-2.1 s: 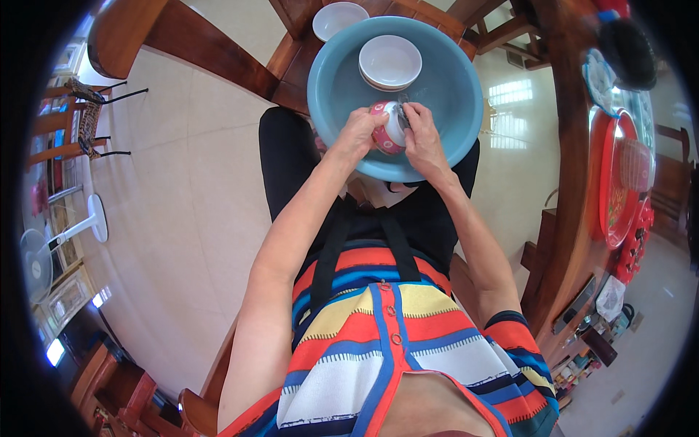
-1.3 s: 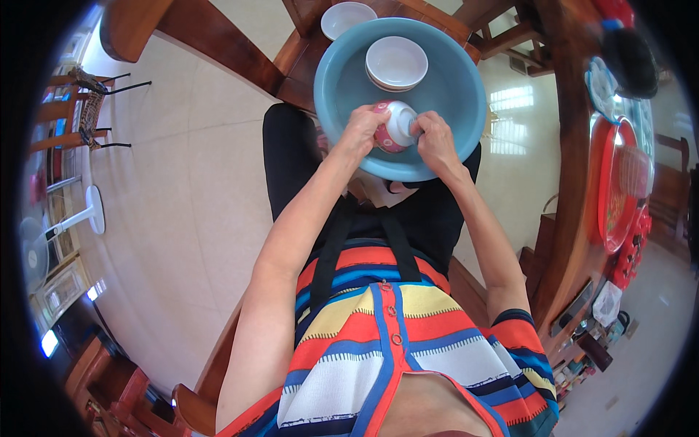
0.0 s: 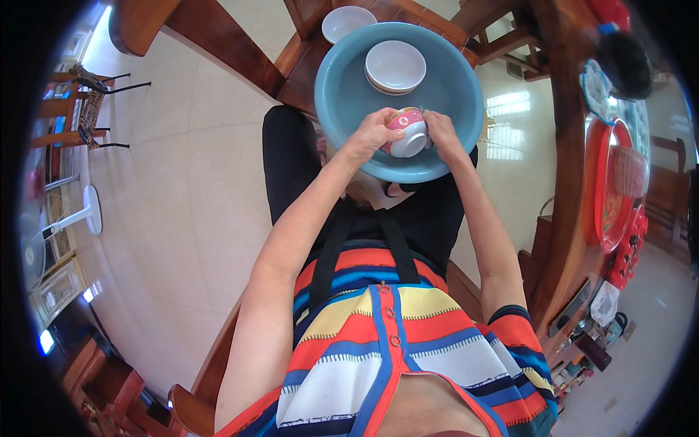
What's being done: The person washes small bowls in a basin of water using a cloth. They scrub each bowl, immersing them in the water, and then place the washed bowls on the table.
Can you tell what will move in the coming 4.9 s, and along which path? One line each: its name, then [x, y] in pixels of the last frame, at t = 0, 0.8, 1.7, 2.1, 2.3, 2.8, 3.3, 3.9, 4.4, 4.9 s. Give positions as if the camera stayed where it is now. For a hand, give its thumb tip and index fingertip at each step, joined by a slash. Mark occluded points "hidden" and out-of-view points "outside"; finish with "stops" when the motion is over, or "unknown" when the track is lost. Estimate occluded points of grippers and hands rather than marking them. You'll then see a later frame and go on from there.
small pink and white bowl: [406, 132] [398, 134] [398, 135] [397, 122] [414, 82] [400, 69] [394, 68] stops
small pink and white bowl: [348, 24] [348, 24] [348, 24] [348, 24] [348, 24] [348, 24] [348, 24] [342, 19] [353, 73] [395, 131]
small gray dishcloth: [424, 118] [422, 110] [427, 135] [421, 127] [418, 123] [419, 131] stops
left hand: [405, 131]/[407, 117] [389, 117]/[380, 122] [390, 120]/[384, 124] [392, 110]/[387, 105] [412, 92]/[405, 71] [405, 71]/[402, 59] [333, 32]/[312, 28] [317, 24]/[311, 16] [325, 73]/[330, 53] [389, 123]/[392, 114]
right hand: [423, 110]/[416, 115] [421, 117]/[425, 104] [434, 136]/[428, 135] [431, 132]/[424, 124] [432, 131]/[425, 121] [433, 140]/[428, 127] stops

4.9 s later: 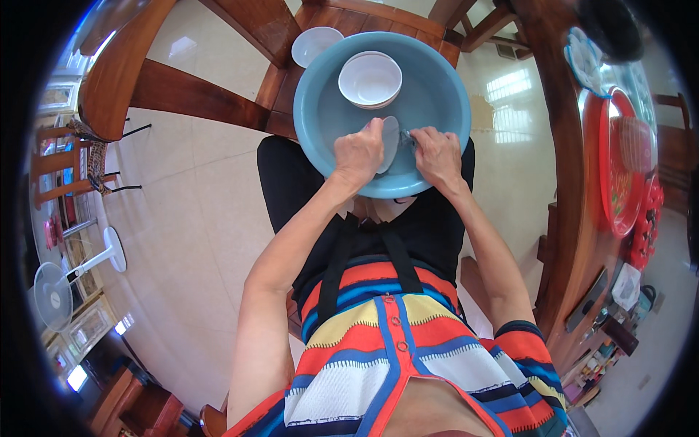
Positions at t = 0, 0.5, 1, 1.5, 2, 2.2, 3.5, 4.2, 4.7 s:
small gray dishcloth: [406, 138] [407, 132] [384, 139] [379, 125] [382, 134] [396, 134] [380, 128] [403, 113] [408, 128]
left hand: [376, 138]/[377, 128] [390, 135]/[386, 123] [376, 126]/[374, 122] [375, 125]/[375, 122] [378, 125]/[375, 120] [377, 123]/[371, 121] [387, 142]/[393, 131] [386, 139]/[393, 131] [366, 126]/[376, 120]
right hand: [420, 146]/[415, 135] [412, 140]/[411, 129] [394, 149]/[383, 139] [380, 131]/[376, 120] [378, 136]/[375, 130] [405, 139]/[402, 129] [386, 140]/[385, 124] [405, 119]/[400, 111] [408, 120]/[399, 119]

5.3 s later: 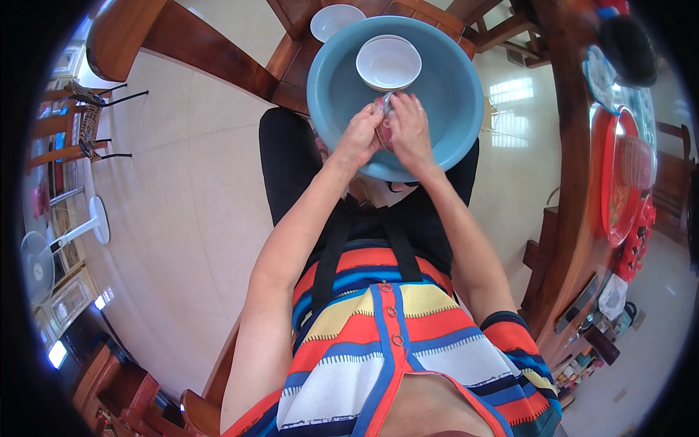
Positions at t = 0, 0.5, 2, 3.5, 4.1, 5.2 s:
small pink and white bowl: [388, 123] [389, 127] [397, 123] [390, 124] [400, 126] [390, 58]
small gray dishcloth: [387, 105] [403, 111] [395, 109] [400, 104] [425, 116] [420, 128]
left hand: [381, 107]/[391, 103] [372, 108]/[383, 107] [393, 114]/[401, 109] [381, 109]/[389, 108] [387, 113]/[392, 117] [407, 79]/[406, 70]
right hand: [392, 117]/[394, 99] [404, 122]/[405, 107] [400, 134]/[393, 114] [399, 111]/[401, 100] [428, 122]/[425, 112] [432, 133]/[428, 125]

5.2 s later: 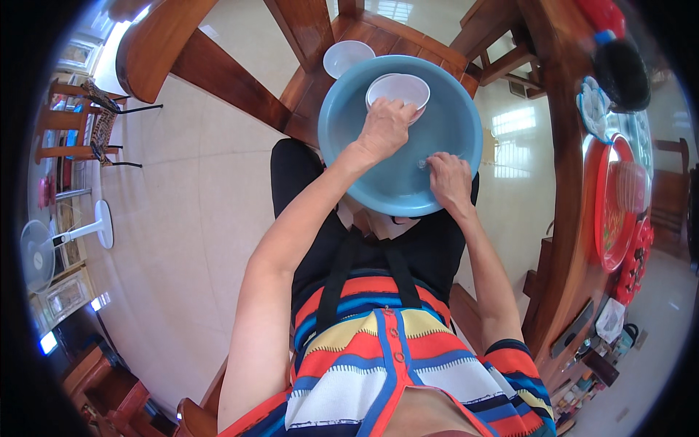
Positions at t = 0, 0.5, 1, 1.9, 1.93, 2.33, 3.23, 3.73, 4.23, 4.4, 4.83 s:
small pink and white bowl: [348, 59] [348, 59] [337, 54] [398, 161] [398, 161] [402, 167] [398, 159] stops
small gray dishcloth: [424, 164] [424, 164] [424, 164] [423, 163] [423, 162] [414, 160] [405, 154] [400, 175] [402, 152] [401, 151] [404, 146]
left hand: [413, 118]/[412, 110] [330, 65]/[322, 68] [325, 75]/[323, 69] [396, 162]/[386, 140] [399, 162]/[385, 139] [393, 142]/[387, 145] [388, 138]/[389, 140] [404, 147]/[383, 136] [396, 140]/[397, 148] [395, 141]/[399, 152] [394, 144]/[392, 144]
right hand: [435, 169]/[431, 162] [435, 171]/[431, 162] [434, 171]/[431, 163] [434, 168]/[432, 167] [434, 168]/[432, 166] [421, 162]/[418, 158] [424, 178]/[404, 169] [396, 188]/[393, 176] [410, 165]/[401, 150] [401, 159]/[395, 145] [407, 156]/[403, 143]

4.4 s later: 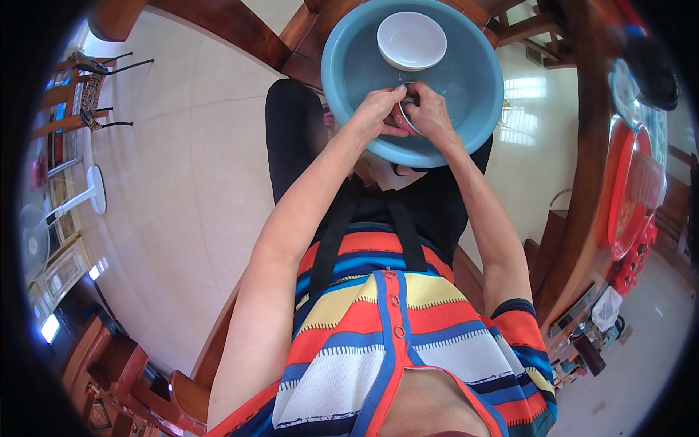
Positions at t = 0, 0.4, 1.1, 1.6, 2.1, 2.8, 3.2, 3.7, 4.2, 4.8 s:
small pink and white bowl: [410, 110] [410, 106] [414, 103] [416, 101] [418, 101] [412, 101] [410, 105] [412, 109] [409, 107] [392, 91]
small gray dishcloth: [411, 96] [413, 92] [413, 114] [417, 117] [428, 98] [439, 90] [416, 90] [420, 84] [417, 81] [394, 98]
left hand: [405, 85]/[409, 97] [404, 87]/[401, 88] [406, 91]/[401, 88] [408, 88]/[399, 84] [424, 133]/[427, 127] [406, 104]/[403, 104] [409, 108]/[413, 96] [413, 110]/[417, 98] [404, 100]/[408, 94] [370, 83]/[381, 81]
right hand: [411, 105]/[404, 89] [417, 102]/[412, 88] [418, 124]/[406, 117] [425, 113]/[418, 109] [436, 96]/[431, 89] [443, 93]/[440, 84] [419, 104]/[422, 82] [423, 96]/[422, 83] [422, 85]/[414, 85] [397, 111]/[407, 91]

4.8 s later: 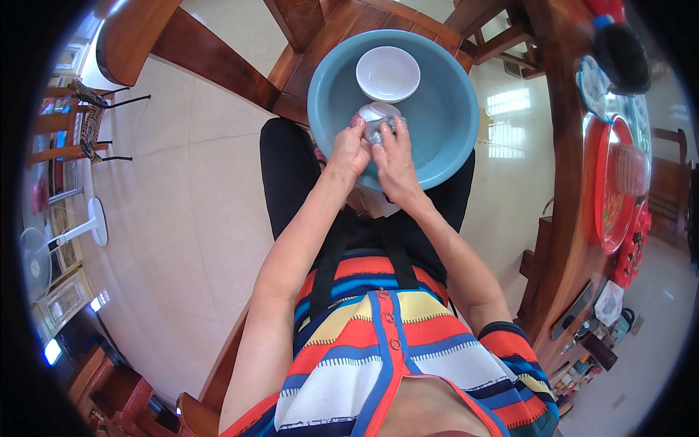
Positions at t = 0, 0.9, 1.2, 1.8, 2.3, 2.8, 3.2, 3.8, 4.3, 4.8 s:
small pink and white bowl: [378, 123] [396, 128] [398, 140] [401, 135] [389, 135] [390, 135] [390, 137] [416, 98] [393, 68] [390, 72]
small gray dishcloth: [379, 130] [407, 127] [391, 118] [418, 120] [395, 137] [417, 116] [406, 126] [418, 132] [421, 127] [424, 136]
left hand: [357, 117]/[367, 114] [390, 132]/[393, 120] [394, 136]/[400, 128] [389, 134]/[393, 129] [375, 126]/[379, 127] [372, 125]/[374, 123] [376, 126]/[378, 125] [400, 109]/[405, 98] [391, 97]/[403, 89] [362, 133]/[368, 113]
right hand: [382, 142]/[391, 122] [411, 140]/[408, 126] [402, 123]/[396, 110] [418, 115]/[414, 119] [402, 151]/[401, 139] [421, 123]/[422, 114] [414, 136]/[409, 125] [425, 144]/[420, 138] [422, 142]/[419, 137] [440, 127]/[438, 119]

